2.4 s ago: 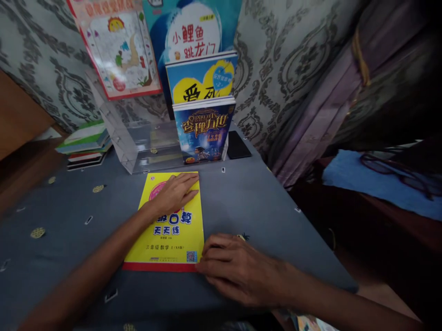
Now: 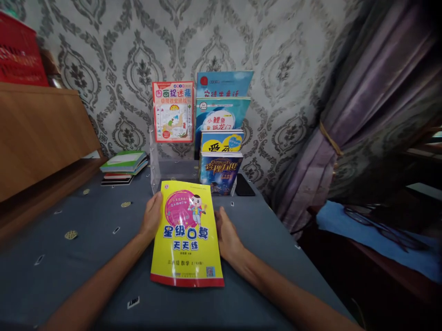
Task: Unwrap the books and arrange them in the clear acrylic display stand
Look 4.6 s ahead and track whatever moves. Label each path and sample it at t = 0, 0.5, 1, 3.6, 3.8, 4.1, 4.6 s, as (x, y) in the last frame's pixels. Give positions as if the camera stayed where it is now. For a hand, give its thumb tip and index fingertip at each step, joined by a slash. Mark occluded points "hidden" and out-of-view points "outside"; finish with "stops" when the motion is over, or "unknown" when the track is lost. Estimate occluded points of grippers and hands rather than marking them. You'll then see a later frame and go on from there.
yellow math workbook: (186, 232) (189, 232) (182, 209) (170, 96) stops
right hand: (211, 207)/(203, 214) (204, 201)/(197, 207) (206, 209)/(199, 218) (198, 71)/(195, 51) (198, 66)/(194, 42) (192, 69)/(185, 51) (190, 74)/(185, 56)

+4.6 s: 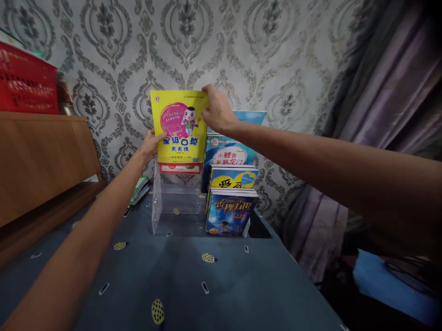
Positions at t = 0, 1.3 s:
yellow math workbook: (180, 130) (181, 140)
right hand: (200, 111)/(196, 95) (205, 108)/(200, 105)

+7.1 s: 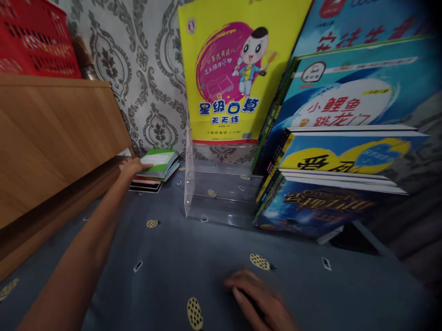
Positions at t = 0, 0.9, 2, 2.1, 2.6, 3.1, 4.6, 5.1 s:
green and white book: (156, 162) (153, 162) (149, 177) (149, 179) (149, 188) (150, 215) (154, 249) (151, 277)
left hand: (154, 164)/(139, 161) (167, 172)/(161, 168) (153, 191)/(158, 180) (153, 195)/(158, 183) (149, 216)/(163, 193) (145, 248)/(162, 221) (158, 225)/(157, 210) (157, 245)/(156, 225)

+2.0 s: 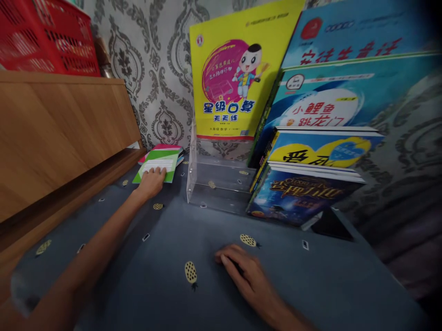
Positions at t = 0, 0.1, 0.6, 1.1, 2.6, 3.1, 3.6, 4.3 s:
green and white book: (157, 166) (157, 168) (157, 176) (158, 198) (160, 228) (157, 248) (195, 302) (275, 304)
left hand: (160, 179)/(165, 170) (161, 182)/(165, 172) (156, 199)/(169, 181) (153, 224)/(168, 204) (164, 208)/(163, 196) (163, 223)/(162, 208) (210, 259)/(219, 239) (254, 256)/(268, 245)

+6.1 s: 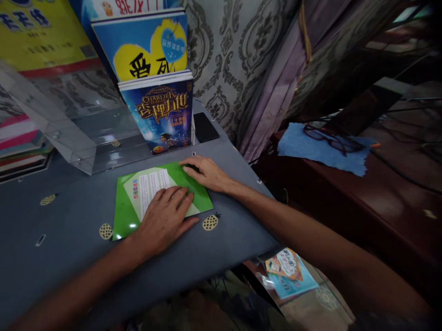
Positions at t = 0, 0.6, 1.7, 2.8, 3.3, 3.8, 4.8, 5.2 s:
green and white book: (159, 196) (158, 186) (154, 181) (154, 181) (154, 182) (154, 182) (154, 180) (153, 184)
left hand: (200, 216)/(194, 197) (193, 201)/(190, 185) (188, 192)/(182, 185) (182, 187)/(179, 191) (184, 187)/(179, 193) (183, 188)/(180, 193) (162, 189)/(165, 190) (118, 182)/(120, 177)
right hand: (184, 168)/(176, 166) (188, 160)/(187, 169) (187, 172)/(194, 182) (198, 176)/(191, 177) (197, 179)/(192, 177) (198, 182)/(192, 178) (203, 198)/(200, 202) (202, 201)/(193, 195)

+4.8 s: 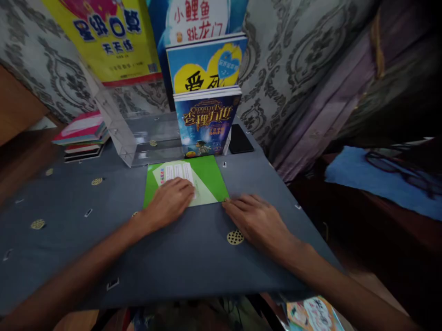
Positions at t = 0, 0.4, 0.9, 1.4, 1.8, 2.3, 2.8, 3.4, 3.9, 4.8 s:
green and white book: (185, 182) (183, 185) (182, 202) (182, 203) (184, 202) (185, 202) (185, 201) (185, 205) (177, 199) (176, 196)
left hand: (192, 192)/(193, 194) (153, 177)/(154, 173) (159, 233)/(149, 227) (180, 256)/(185, 240) (178, 253)/(184, 242) (177, 250)/(183, 247) (176, 250)/(182, 248) (163, 219)/(170, 205) (166, 237)/(168, 217) (164, 178)/(162, 168)
right hand: (230, 210)/(226, 214) (231, 212)/(221, 205) (221, 190)/(216, 185) (196, 205)/(193, 202) (189, 236)/(178, 237) (191, 252)/(187, 251) (190, 258)/(187, 256) (191, 253)/(190, 254) (191, 219)/(195, 224) (191, 217)/(188, 216)

